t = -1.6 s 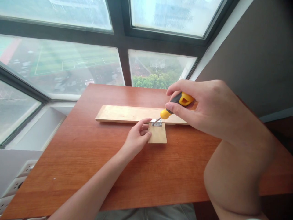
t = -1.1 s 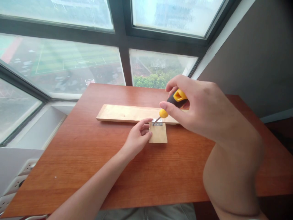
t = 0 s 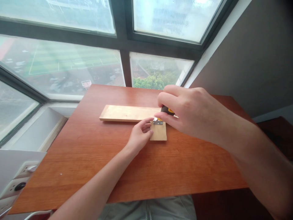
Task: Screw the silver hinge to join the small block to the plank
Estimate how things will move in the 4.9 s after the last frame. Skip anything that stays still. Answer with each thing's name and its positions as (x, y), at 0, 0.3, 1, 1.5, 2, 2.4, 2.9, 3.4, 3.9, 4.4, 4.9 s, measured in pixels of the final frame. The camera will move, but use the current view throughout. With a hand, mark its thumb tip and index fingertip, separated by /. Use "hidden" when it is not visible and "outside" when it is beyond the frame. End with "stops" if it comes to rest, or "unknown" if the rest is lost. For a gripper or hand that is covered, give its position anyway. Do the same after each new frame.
yellow and black screwdriver: (165, 112) (168, 108) (170, 112) (174, 110) (183, 113) (185, 116) (185, 117) (182, 113) stops
right hand: (160, 113)/(166, 112) (167, 108)/(170, 105) (163, 110)/(166, 103) (172, 106)/(174, 107) (186, 105)/(185, 107) (188, 110)/(187, 111) (189, 121)/(182, 109) (186, 114)/(179, 104) (179, 108)/(183, 102) (180, 108)/(184, 101) (177, 111)/(186, 106)

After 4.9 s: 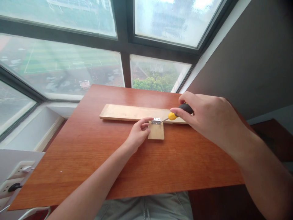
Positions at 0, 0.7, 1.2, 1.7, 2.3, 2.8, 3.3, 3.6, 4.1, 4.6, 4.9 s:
yellow and black screwdriver: (177, 112) (177, 112) (177, 113) (179, 114) (178, 113) (177, 112) (178, 109) (178, 109) (178, 109) (179, 111) (186, 105)
left hand: (153, 131)/(154, 120) (153, 131)/(154, 120) (153, 131)/(154, 120) (152, 131)/(154, 120) (151, 131)/(153, 119) (153, 130)/(151, 120) (159, 132)/(158, 126) (158, 134)/(157, 125) (158, 134)/(156, 126) (158, 131)/(154, 125) (156, 129)/(154, 125)
right hand: (174, 110)/(182, 105) (182, 115)/(177, 105) (183, 114)/(178, 106) (184, 114)/(179, 106) (184, 115)/(179, 105) (176, 111)/(177, 103) (178, 107)/(178, 101) (183, 112)/(175, 102) (174, 106)/(182, 102) (181, 110)/(185, 106) (188, 103)/(193, 98)

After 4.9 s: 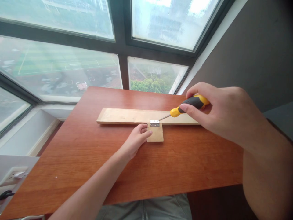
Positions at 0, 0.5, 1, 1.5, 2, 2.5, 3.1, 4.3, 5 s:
yellow and black screwdriver: (184, 108) (187, 120) (185, 129) (168, 124) (174, 125) (178, 125) (179, 124) (178, 124) (189, 121)
small wooden block: (155, 133) (155, 133) (155, 133) (155, 133) (157, 130) (156, 116) (155, 115) (155, 132) (166, 121)
long wooden plank: (149, 117) (149, 117) (149, 117) (149, 117) (149, 117) (149, 117) (149, 117) (149, 117) (161, 108)
silver hinge: (155, 123) (155, 123) (155, 123) (155, 123) (155, 122) hidden hidden (155, 123) (165, 113)
left hand: (155, 131)/(153, 127) (145, 125)/(139, 135) (142, 124)/(143, 127) (143, 127)/(145, 127) (148, 131)/(155, 129) (153, 115)/(152, 115) (154, 112)/(153, 109) (140, 124)/(139, 112) (153, 113)/(152, 104)
right hand: (185, 105)/(190, 101) (199, 121)/(194, 121) (183, 127)/(182, 132) (165, 128)/(165, 130) (166, 125)/(167, 128) (172, 125)/(171, 127) (174, 123)/(171, 125) (175, 125)/(173, 126) (184, 122)/(184, 122)

